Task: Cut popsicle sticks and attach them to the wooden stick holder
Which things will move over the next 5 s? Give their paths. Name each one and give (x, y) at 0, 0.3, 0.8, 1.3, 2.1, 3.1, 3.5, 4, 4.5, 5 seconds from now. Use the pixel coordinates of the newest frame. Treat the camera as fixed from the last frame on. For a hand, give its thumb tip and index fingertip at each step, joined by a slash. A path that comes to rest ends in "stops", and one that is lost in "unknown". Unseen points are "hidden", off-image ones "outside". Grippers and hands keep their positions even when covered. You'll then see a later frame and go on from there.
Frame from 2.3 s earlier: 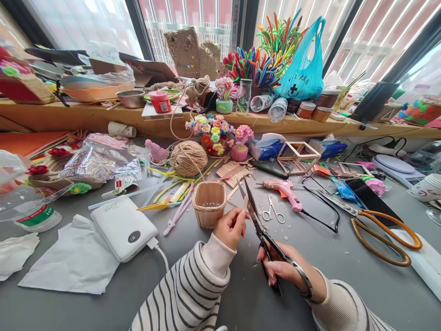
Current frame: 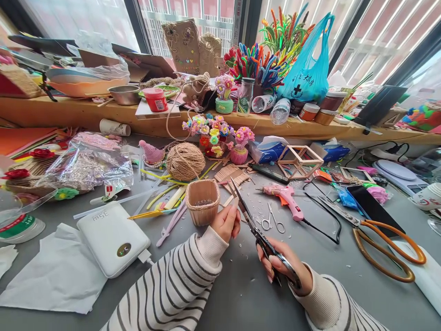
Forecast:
large black-handled scissors: (258, 234) (260, 236) (260, 239) (261, 240) (257, 234) (263, 228) (269, 228) (268, 239) (266, 244) (263, 244)
right hand: (269, 260)/(261, 259) (271, 263)/(263, 261) (263, 264)/(267, 264) (261, 261)/(267, 260) (256, 256)/(266, 261) (257, 244)/(266, 246) (266, 241)/(271, 249) (281, 274)/(268, 266) (278, 282)/(270, 273) (275, 277)/(268, 274)

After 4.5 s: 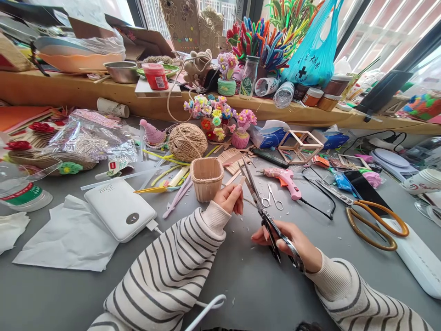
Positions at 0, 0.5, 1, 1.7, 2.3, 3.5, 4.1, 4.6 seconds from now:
right hand: (275, 244)/(267, 241) (273, 240)/(266, 241) (272, 242)/(263, 242) (266, 242)/(262, 243) (259, 243)/(263, 241) (258, 237)/(257, 235) (255, 239)/(262, 236) (252, 235)/(259, 233)

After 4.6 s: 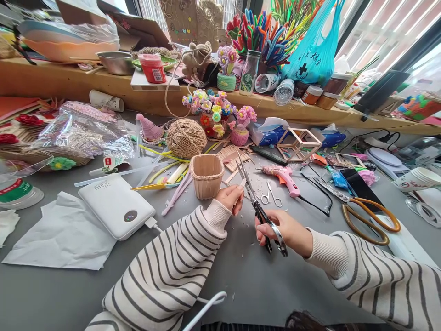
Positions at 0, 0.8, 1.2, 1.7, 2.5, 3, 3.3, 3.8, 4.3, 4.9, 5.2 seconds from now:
large black-handled scissors: (259, 210) (267, 202) (264, 208) (261, 214) (260, 215) (258, 215) (262, 215) (262, 216) (261, 216) (262, 205) (263, 201)
trimmed popsicle stick: (242, 185) (249, 200) (248, 199) (243, 195) (243, 195) (242, 193) (242, 184) (243, 186) (242, 185) (249, 201) (249, 200)
left hand: (246, 185)/(241, 199) (241, 179)/(249, 186) (242, 179)/(244, 188) (242, 180)/(241, 192) (243, 180)/(243, 192) (245, 182)/(244, 193) (245, 182)/(244, 196) (246, 185)/(246, 199) (245, 183)/(245, 197) (249, 186)/(249, 200) (245, 186)/(246, 196)
right hand: (252, 232)/(259, 230) (265, 215)/(262, 219) (274, 237)/(256, 224) (263, 237)/(256, 229) (262, 238)/(258, 232) (259, 241)/(255, 238) (259, 243)/(267, 242) (258, 242)/(263, 238) (256, 239)/(260, 236) (254, 219)/(262, 221) (257, 211)/(268, 217)

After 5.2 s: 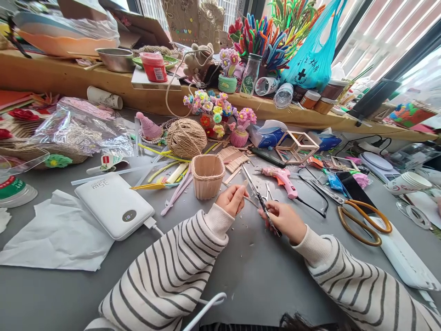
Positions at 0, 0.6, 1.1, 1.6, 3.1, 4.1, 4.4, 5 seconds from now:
large black-handled scissors: (262, 202) (253, 207) stops
trimmed popsicle stick: (249, 200) (245, 193) (246, 192) (237, 193) (219, 160) (215, 179) (219, 178) (219, 173)
wooden stick holder with twine rim: (207, 177) (207, 177) (207, 177) (207, 177) (216, 178) (205, 177) (207, 180) (215, 182)
left hand: (245, 186)/(246, 197) (247, 193)/(251, 197) (248, 192)/(245, 198) (210, 191)/(201, 192) (214, 183)/(194, 176) (215, 183)/(194, 175) (219, 183)/(196, 175) (221, 184)/(207, 180)
right hand: (257, 212)/(267, 218) (249, 187)/(249, 190) (250, 186)/(248, 188) (241, 178)/(235, 182) (226, 162)/(226, 166) (210, 181)/(217, 180) (213, 181)/(219, 180) (215, 178)/(218, 172)

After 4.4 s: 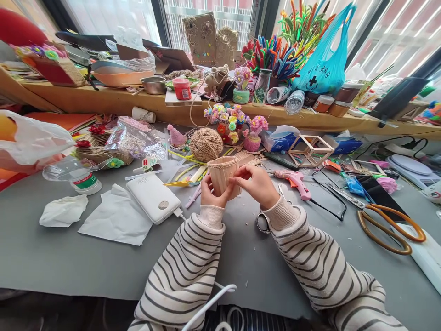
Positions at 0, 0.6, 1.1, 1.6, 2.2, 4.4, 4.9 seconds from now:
trimmed popsicle stick: (234, 177) (234, 172) (234, 174) (231, 178) (230, 177) (235, 181) (239, 186)
left hand: (234, 181)/(214, 174) (236, 181)/(223, 178) (232, 180)/(226, 174) (222, 179)/(217, 170) (224, 178)/(219, 170) (226, 186)/(218, 171) (235, 195)/(212, 171)
right hand: (229, 179)/(234, 178) (230, 175)/(233, 171) (231, 175)/(236, 171) (239, 166)/(242, 164) (233, 175)/(238, 167) (243, 179)/(249, 181) (247, 180)/(251, 180)

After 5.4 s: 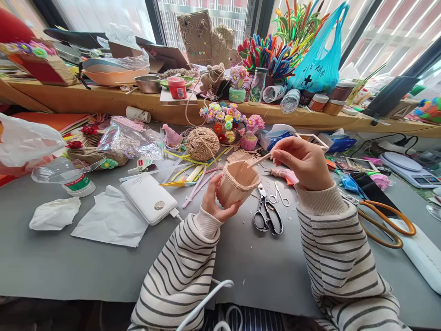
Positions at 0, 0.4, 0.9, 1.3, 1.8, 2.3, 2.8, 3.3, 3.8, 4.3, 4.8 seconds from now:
trimmed popsicle stick: (259, 160) (245, 176) (247, 172) (248, 170) (248, 172) (256, 154) (261, 163) (251, 166) (249, 164) (250, 164) (254, 162)
wooden stick holder with twine rim: (238, 185) (247, 195) (247, 192) (232, 179) (232, 180) (221, 179) (226, 178) (231, 181) (238, 180) (237, 179) (231, 178)
left hand: (240, 204)/(226, 174) (242, 216)/(238, 180) (244, 215)/(235, 178) (233, 193)/(233, 183) (235, 196)/(232, 183) (208, 179)/(222, 166) (220, 181)/(227, 168) (226, 186)/(223, 173) (236, 194)/(224, 178) (239, 196)/(220, 176) (215, 179)/(232, 173)
right hand: (271, 154)/(273, 154) (248, 166)/(248, 164) (250, 167)/(253, 166) (252, 172)/(256, 166) (251, 173)/(254, 166) (269, 147)/(274, 147) (264, 151)/(271, 143) (256, 152)/(262, 142) (243, 172)/(249, 156) (241, 176)/(246, 157) (249, 165)/(252, 153)

